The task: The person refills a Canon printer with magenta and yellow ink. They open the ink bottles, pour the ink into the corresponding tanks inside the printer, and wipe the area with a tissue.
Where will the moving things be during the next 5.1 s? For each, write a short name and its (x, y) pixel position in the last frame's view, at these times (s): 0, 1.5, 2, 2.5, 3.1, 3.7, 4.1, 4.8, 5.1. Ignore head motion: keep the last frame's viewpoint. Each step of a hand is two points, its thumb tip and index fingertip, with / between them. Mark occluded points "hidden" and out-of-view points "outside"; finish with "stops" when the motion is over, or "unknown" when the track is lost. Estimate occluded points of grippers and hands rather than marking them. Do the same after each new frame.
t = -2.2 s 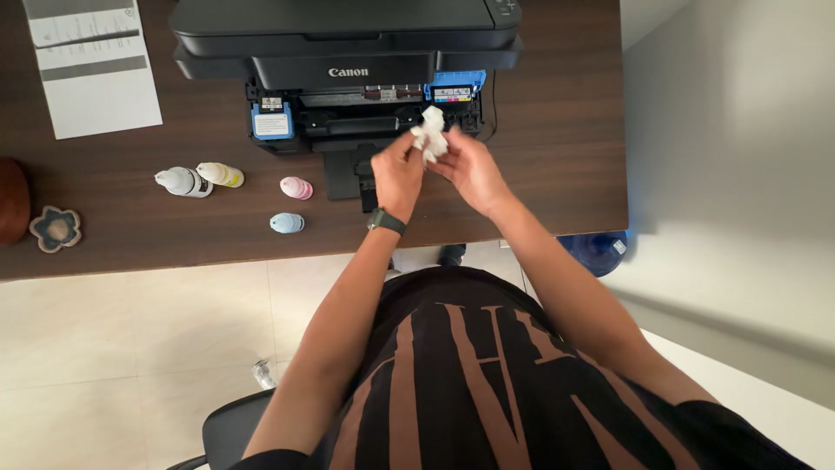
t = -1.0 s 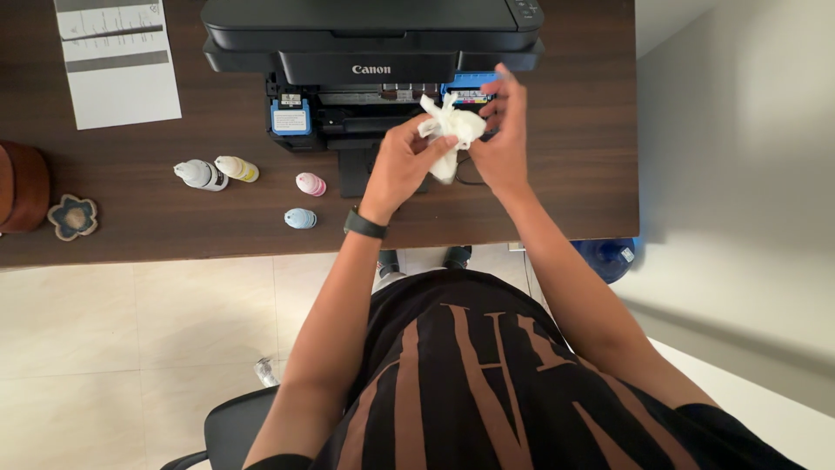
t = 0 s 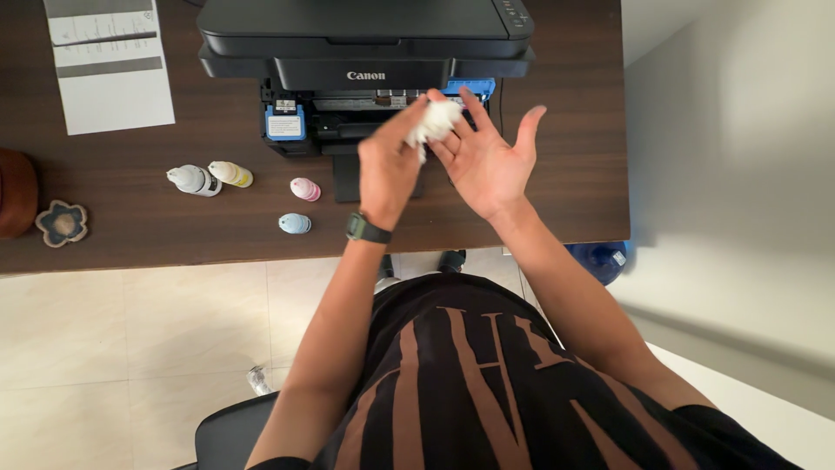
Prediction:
crumpled white tissue: (437, 121) (390, 161) (425, 134) (463, 119) (474, 108) (462, 122) (458, 115) (442, 125) (441, 122)
left hand: (414, 136)/(423, 98) (379, 104)/(431, 75) (406, 121)/(441, 109) (377, 120)/(443, 123) (391, 118)/(412, 122) (431, 130)/(443, 98) (443, 122)/(437, 92) (427, 114)/(430, 104) (431, 116)/(429, 103)
right hand: (547, 105)/(460, 91) (415, 155)/(401, 132) (443, 137)/(425, 115) (478, 133)/(468, 109) (470, 114)/(471, 94) (448, 128)/(446, 112) (451, 121)/(449, 101) (453, 122)/(443, 108) (445, 123)/(442, 106)

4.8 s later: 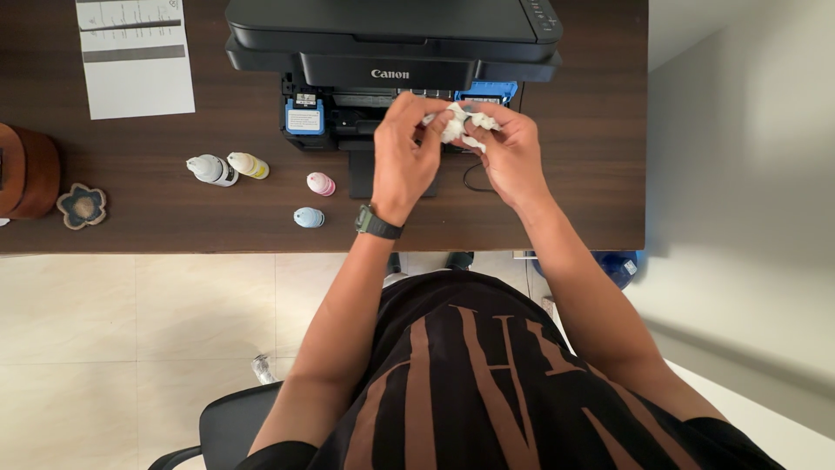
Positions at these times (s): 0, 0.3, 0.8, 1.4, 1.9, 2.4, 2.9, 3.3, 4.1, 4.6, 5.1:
crumpled white tissue: (462, 125) (461, 122) (448, 122) (457, 120) (478, 187) (517, 170) (545, 185) stops
magenta ink bottle: (321, 183) (321, 183) (321, 183) (321, 183) (321, 183) (321, 183) (321, 183) (321, 183) (321, 183) (321, 183) (336, 194)
translucent cap of the magenta bottle: (312, 179) (312, 179) (312, 179) (312, 179) (312, 179) (312, 179) (312, 179) (312, 179) (312, 179) (312, 179) (328, 190)
left hand: (444, 114)/(447, 104) (448, 116)/(446, 103) (437, 107)/(437, 99) (445, 121)/(446, 90) (462, 178)/(472, 171) (476, 188)/(476, 187) (426, 193)/(424, 192) (422, 197)/(419, 194) (492, 140)/(496, 123) (431, 157)/(430, 142) (334, 190)/(333, 175)
right hand: (468, 123)/(460, 108) (461, 124)/(458, 107) (459, 124)/(445, 109) (464, 125)/(454, 112) (469, 186)/(475, 177) (514, 169)/(531, 162) (471, 135)/(473, 129) (485, 137)/(485, 129) (511, 129)/(516, 118) (501, 111)/(505, 112) (504, 109)/(507, 108)

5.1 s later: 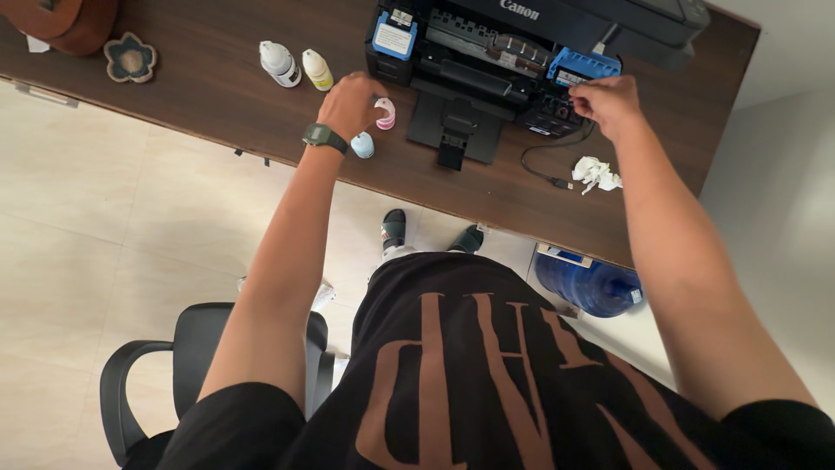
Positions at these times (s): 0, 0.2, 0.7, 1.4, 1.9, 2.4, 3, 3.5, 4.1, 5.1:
magenta ink bottle: (385, 114) (390, 111) (442, 108) (548, 123) (548, 124) (553, 129) (573, 116) (692, 32) (603, 86) (587, 110)
translucent cap of the magenta bottle: (381, 103) (385, 98) (433, 84) (557, 85) (548, 86) (547, 96) (563, 70) (581, 59) (607, 42) (605, 57)
left hand: (381, 112)/(384, 96) (385, 107)/(388, 94) (425, 96)/(427, 77) (545, 98)/(561, 70) (562, 86)/(569, 50) (553, 101)/(545, 91) (561, 79)/(582, 51) outside (622, 54)/(611, 26) (583, 73)/(591, 47)
right hand: (574, 90)/(577, 90) (576, 91)/(578, 91) (596, 85)/(591, 89) (556, 131)/(524, 127) (557, 126)/(534, 122) (563, 138)/(547, 131) (599, 116)/(550, 126) (720, 35)/(630, 57) (605, 107)/(585, 83) (583, 141)/(571, 130)

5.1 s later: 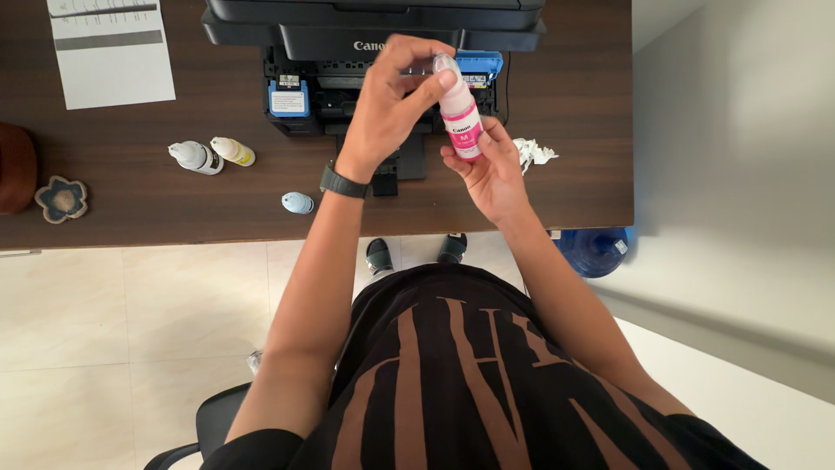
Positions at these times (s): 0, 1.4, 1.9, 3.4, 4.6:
magenta ink bottle: (459, 114) (441, 122) (447, 124) (451, 125) (432, 122)
translucent cap of the magenta bottle: (445, 68) (438, 57) (443, 59) (445, 55) (422, 58)
left hand: (447, 80)/(446, 54) (422, 58)/(434, 41) (431, 60)/(450, 39) (428, 51)/(449, 44) (408, 47)/(426, 38)
right hand: (485, 133)/(473, 126) (467, 142)/(440, 130) (479, 140)/(438, 134) (485, 145)/(436, 137) (441, 173)/(450, 126)

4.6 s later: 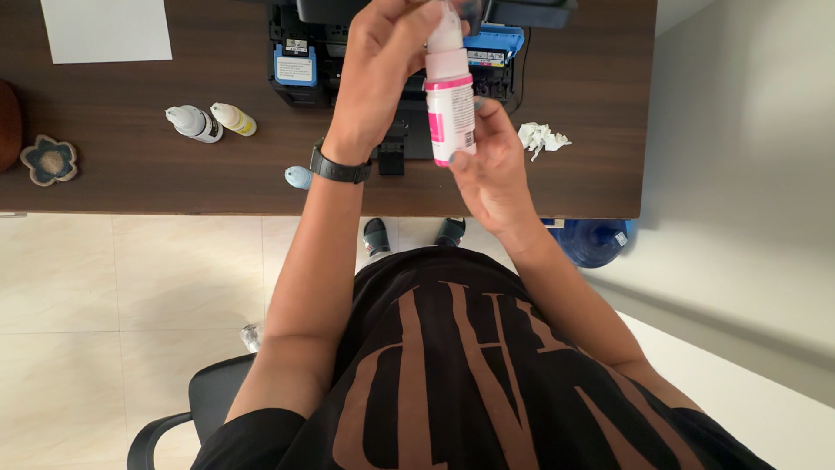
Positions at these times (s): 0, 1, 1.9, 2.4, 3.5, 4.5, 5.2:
magenta ink bottle: (449, 99) (447, 100) (450, 101) (451, 99) (452, 132) (469, 136) (522, 113)
translucent cap of the magenta bottle: (444, 27) (444, 29) (442, 27) (447, 32) (444, 106) (428, 93) hidden
left hand: (430, 13)/(449, 5) (442, 19)/(452, 6) (445, 12)/(449, 18) (446, 17)/(447, 26) (454, 117)/(456, 90) (456, 73)/(428, 102) (445, 73)/(444, 74)
right hand: (455, 155)/(466, 105) (454, 147)/(468, 107) (484, 131)/(452, 106) (446, 149)/(465, 95) (442, 161)/(455, 129) (461, 161)/(478, 125) (530, 121)/(527, 101)

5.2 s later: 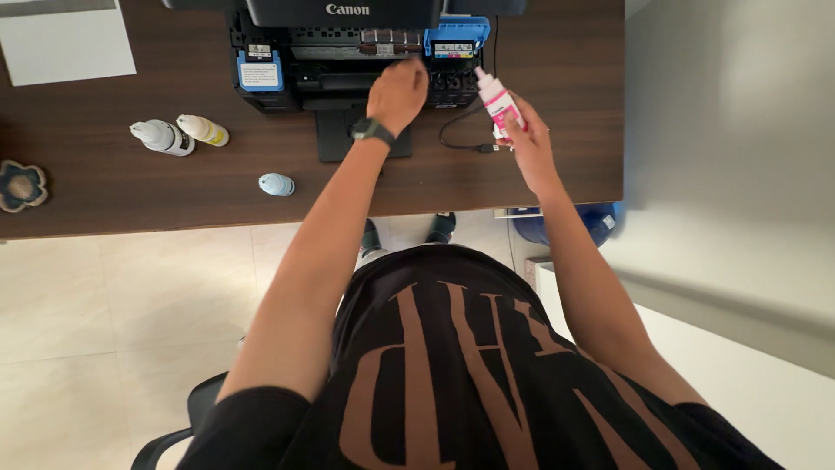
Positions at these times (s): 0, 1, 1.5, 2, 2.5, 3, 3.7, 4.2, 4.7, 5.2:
magenta ink bottle: (500, 106) (484, 102) (478, 80) (473, 66) (473, 61) (474, 57) (474, 54) (479, 49) (477, 48) (469, 52)
left hand: (420, 71)/(421, 73) (441, 75)/(442, 70) (448, 68)/(449, 66) (449, 68)/(451, 65) (445, 62)/(453, 59) (446, 63)/(453, 59) (447, 61)/(453, 57) (449, 60)/(454, 56) (450, 58)/(455, 54) (439, 63)/(446, 57)
right hand: (508, 113)/(504, 94) (485, 109)/(494, 90) (475, 87)/(499, 50) (464, 77)/(476, 54) (462, 72)/(478, 56) (462, 70)/(474, 44) (464, 70)/(474, 38) (468, 64)/(486, 31) (467, 62)/(486, 25) (457, 63)/(480, 33)

